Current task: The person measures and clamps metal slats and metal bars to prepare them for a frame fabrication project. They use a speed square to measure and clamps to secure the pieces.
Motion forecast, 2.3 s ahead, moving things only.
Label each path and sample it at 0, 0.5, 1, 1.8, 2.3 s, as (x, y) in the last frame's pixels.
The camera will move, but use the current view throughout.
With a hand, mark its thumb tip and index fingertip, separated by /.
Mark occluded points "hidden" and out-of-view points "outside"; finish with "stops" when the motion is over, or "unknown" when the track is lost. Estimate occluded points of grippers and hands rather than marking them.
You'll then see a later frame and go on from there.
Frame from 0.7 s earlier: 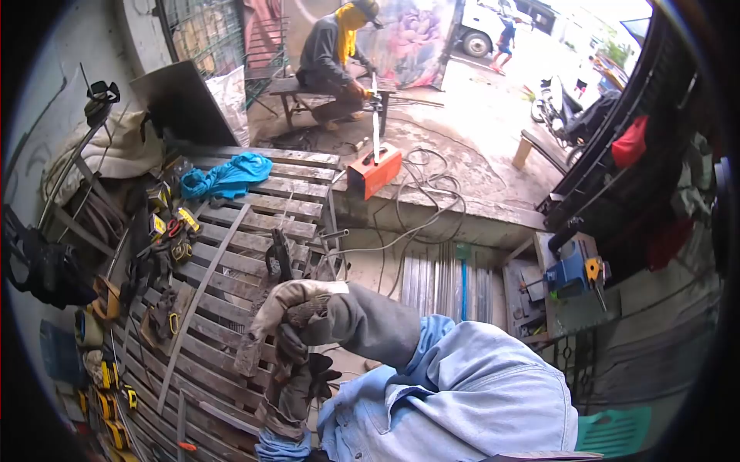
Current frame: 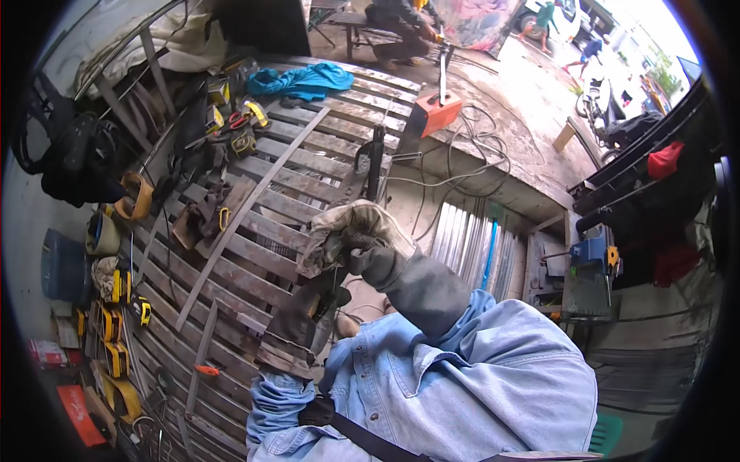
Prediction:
black welding electrode holder: (376, 162) (376, 162) (376, 162) (377, 148) (399, 135)
thin welding rod: (333, 289) (337, 294) (234, 340) (218, 328) (219, 327)
left hand: (338, 300)/(338, 283) (343, 306)/(353, 296) (254, 376)/(249, 367) (235, 347)/(230, 339) (231, 349)/(227, 340)
right hand: (344, 249)/(326, 222) (345, 235)/(319, 228) (365, 199)/(368, 189) (376, 169)/(377, 169) (396, 175)/(391, 165)

